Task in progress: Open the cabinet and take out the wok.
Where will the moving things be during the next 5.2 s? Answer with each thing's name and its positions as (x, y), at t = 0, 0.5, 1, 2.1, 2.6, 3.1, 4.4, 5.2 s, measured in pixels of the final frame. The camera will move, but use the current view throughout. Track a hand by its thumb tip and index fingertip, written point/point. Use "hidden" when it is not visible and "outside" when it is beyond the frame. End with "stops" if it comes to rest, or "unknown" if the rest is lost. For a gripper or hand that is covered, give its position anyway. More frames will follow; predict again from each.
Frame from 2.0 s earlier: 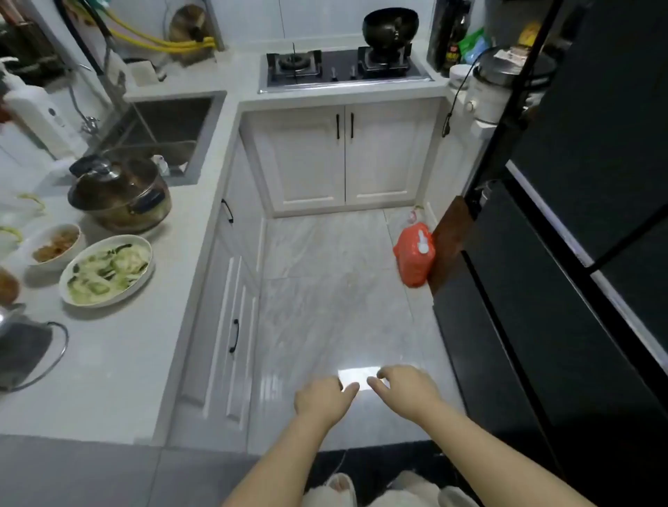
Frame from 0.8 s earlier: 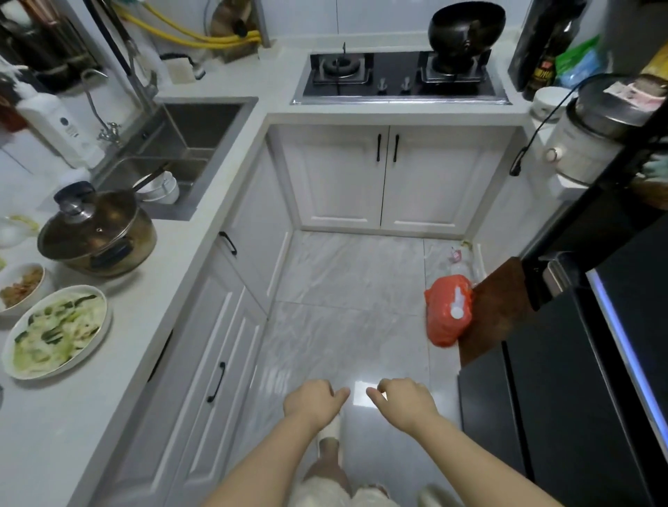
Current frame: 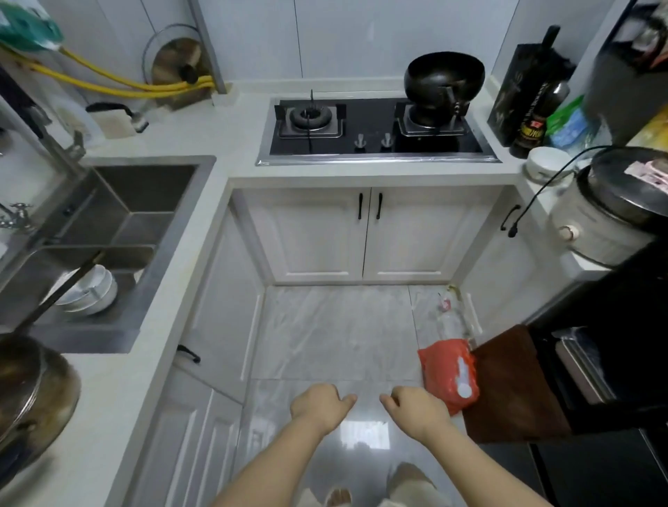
white cabinet door with black handle: (308, 237) (308, 237) (308, 237) (308, 237) (319, 241) (313, 241) (267, 262) (256, 273)
left hand: (353, 391)/(334, 405) (365, 302)/(353, 314) (363, 253)/(356, 265) (359, 196)/(355, 199) (359, 201)/(360, 210) (351, 214)/(354, 221) (276, 267)/(274, 252) (228, 274)/(233, 253)
right hand: (382, 391)/(394, 411) (394, 298)/(406, 309) (380, 250)/(390, 257) (362, 200)/(366, 199) (365, 199)/(368, 203) (360, 214)/(362, 213) (279, 281)/(277, 277) (259, 287)/(261, 279)

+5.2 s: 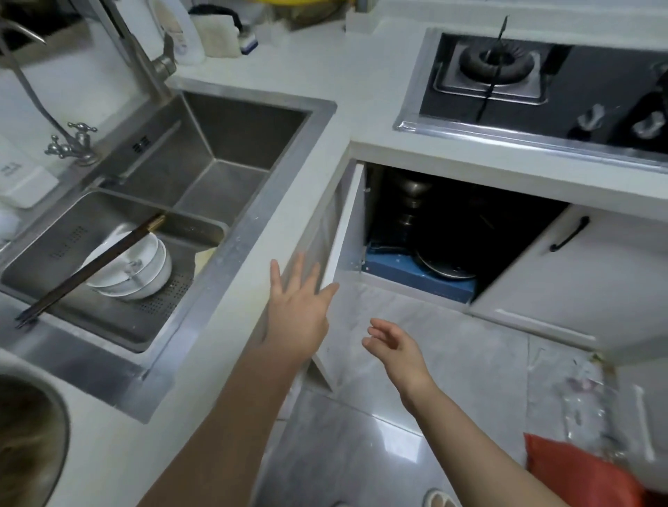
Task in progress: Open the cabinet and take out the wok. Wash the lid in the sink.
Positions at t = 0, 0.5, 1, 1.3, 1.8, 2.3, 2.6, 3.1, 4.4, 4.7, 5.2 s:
white cabinet door with black handle: (342, 274) (331, 247) stops
black wok with long handle: (451, 249) (451, 249) (451, 249) (451, 249) (451, 249) (446, 253) (444, 254) (436, 269) (437, 163) (360, 89) (239, 94)
glass lid with black knob: (451, 245) (451, 245) (451, 245) (451, 245) (451, 245) (446, 251) (444, 253) (439, 263) (471, 118) (375, 16) (226, 9)
left hand: (323, 308)/(337, 273) (415, 288)/(406, 273) (423, 279)/(413, 276) (412, 268)/(404, 258) (406, 252)/(398, 242) (412, 274)/(403, 270) (414, 281)/(412, 268) (402, 312)/(405, 295) (341, 331)/(342, 260) (304, 235)/(300, 186) (249, 169)/(236, 158)
right hand: (364, 341)/(368, 323) (445, 302)/(447, 295) (450, 285)/(455, 284) (439, 281)/(447, 284) (442, 269)/(448, 273) (448, 272)/(469, 269) (448, 273)/(467, 268) (446, 294)/(468, 283) (481, 223)/(535, 185) (407, 128)/(446, 83) (283, 98)/(295, 70)

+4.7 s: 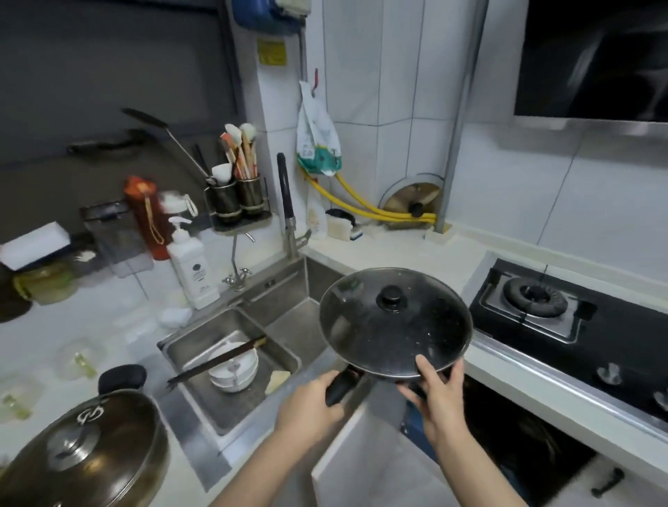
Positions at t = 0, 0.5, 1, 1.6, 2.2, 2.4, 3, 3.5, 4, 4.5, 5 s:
black wok with long handle: (395, 328) (334, 297) (314, 293) (311, 307) stops
glass lid with black knob: (396, 321) (335, 286) (314, 281) (311, 290) (310, 294) (309, 296) (309, 294) (311, 294) (309, 302) (308, 300) (308, 285)
left hand: (341, 402)/(348, 371) (326, 346)/(322, 334) (298, 330)/(303, 324) (308, 325)/(302, 318) (304, 331)/(294, 325) (301, 337)/(291, 332) (308, 325)/(302, 326) (311, 299)/(302, 300) (310, 299)/(297, 296) (311, 297)/(301, 293) (303, 282)/(293, 281)
right hand: (415, 358)/(446, 337) (358, 303)/(372, 285) (333, 296)/(347, 275) (325, 308)/(328, 300) (320, 320)/(320, 307) (316, 321)/(313, 309) (317, 294)/(315, 284) (306, 235)/(311, 228) (307, 229)/(305, 232) (310, 231)/(305, 232) (310, 238)/(311, 232)

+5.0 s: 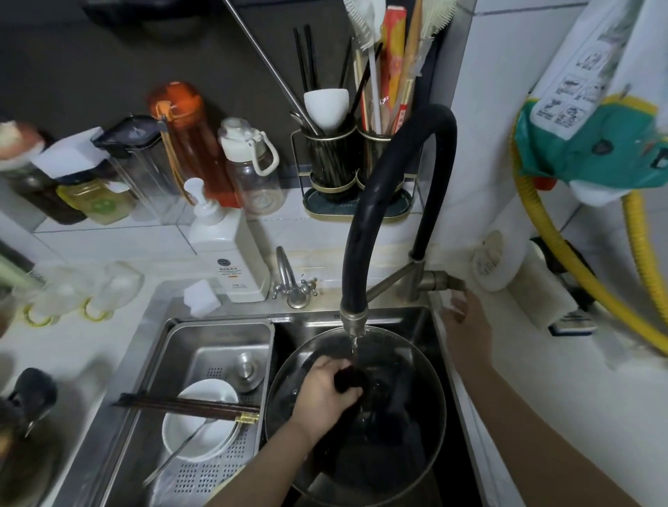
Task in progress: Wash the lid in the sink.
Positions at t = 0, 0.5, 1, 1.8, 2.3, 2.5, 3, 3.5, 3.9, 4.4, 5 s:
glass lid with black knob: (355, 413) (333, 431) (335, 435) (327, 417) (324, 400) (328, 409) (304, 422) (278, 417) (322, 415) (376, 444) (296, 433)
left hand: (362, 388)/(354, 365) (340, 400)/(330, 371) (325, 420)/(313, 389) (313, 413)/(296, 408) (270, 318)/(290, 344) (303, 358)/(307, 359) (252, 430)/(246, 412) (177, 467)/(196, 393) (245, 459)/(246, 417) (278, 415)/(285, 394) (205, 403)/(208, 394)
right hand: (443, 305)/(459, 287) (415, 375)/(429, 357) (416, 378)/(416, 362) (370, 349)/(367, 342) (342, 371)/(343, 357) (329, 400)/(329, 387) (340, 421)/(339, 405) (372, 401)/(394, 372) (421, 382)/(426, 361) (482, 430)/(481, 413) (387, 431)/(392, 416)

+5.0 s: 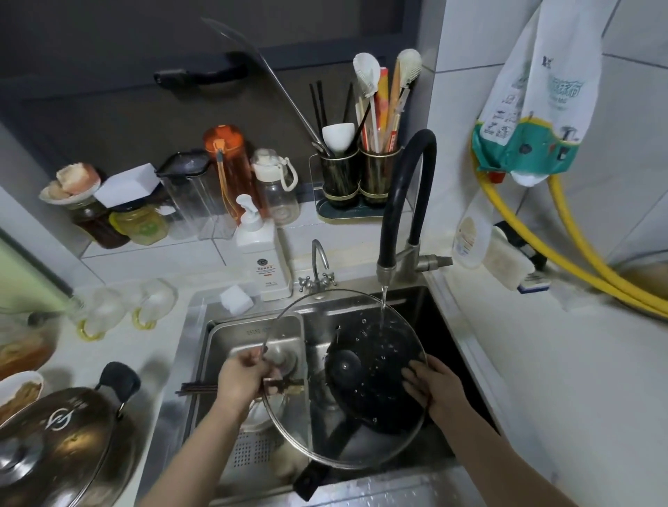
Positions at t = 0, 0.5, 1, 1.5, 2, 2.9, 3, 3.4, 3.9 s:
glass lid with black knob: (345, 377) (374, 361) (379, 354) (370, 341) (365, 336) (331, 350) (333, 357) (339, 348) (388, 355)
left hand: (271, 365)/(273, 356) (300, 388)/(302, 380) (300, 350)/(311, 353) (306, 340)/(303, 331) (304, 333)/(300, 339) (275, 409)/(278, 391) (272, 408)/(278, 392) (271, 363)/(274, 365) (325, 333)/(330, 327)
right hand: (413, 368)/(415, 357) (432, 316)/(433, 305) (457, 339)/(450, 341) (453, 340)/(434, 351) (434, 329)/(427, 333) (387, 302)/(383, 293) (384, 302)/(381, 296) (386, 290)/(380, 286) (462, 321)/(453, 320)

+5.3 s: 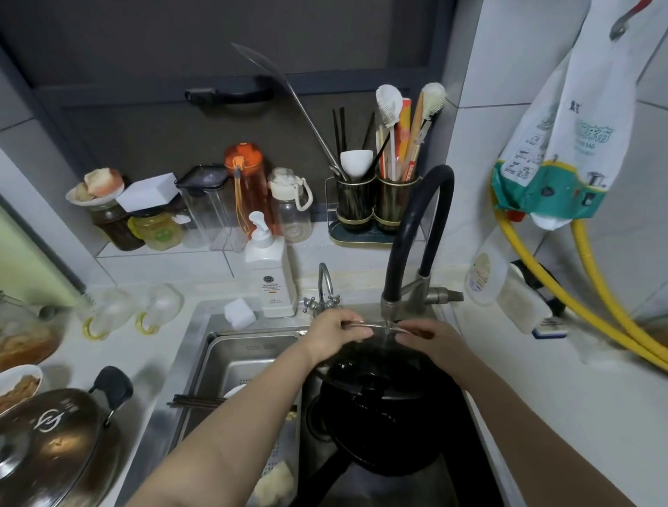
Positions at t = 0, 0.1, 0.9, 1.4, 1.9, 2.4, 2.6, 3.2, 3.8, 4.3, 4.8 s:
glass lid with black knob: (381, 363) (382, 365) (393, 370) (373, 375) (333, 410) (319, 430) (296, 434) (378, 504) (542, 450) (563, 424) (562, 418)
left hand: (371, 333)/(367, 333) (384, 331)/(380, 330) (363, 310)/(363, 313) (368, 316)/(369, 317) (308, 330)/(307, 344) (262, 353)/(254, 358) (241, 347)/(234, 356) (300, 436)/(291, 444) (468, 425)/(470, 417) (483, 397)/(482, 402) (475, 400)/(487, 402)
right hand: (397, 333)/(391, 326) (395, 330)/(389, 325) (450, 326)/(439, 319) (404, 350)/(419, 316) (354, 396)/(374, 375) (324, 380)/(331, 367) (308, 382)/(315, 367) (382, 434)/(391, 415) (541, 419)/(543, 390) (557, 396)/(559, 379) (555, 399)/(558, 381)

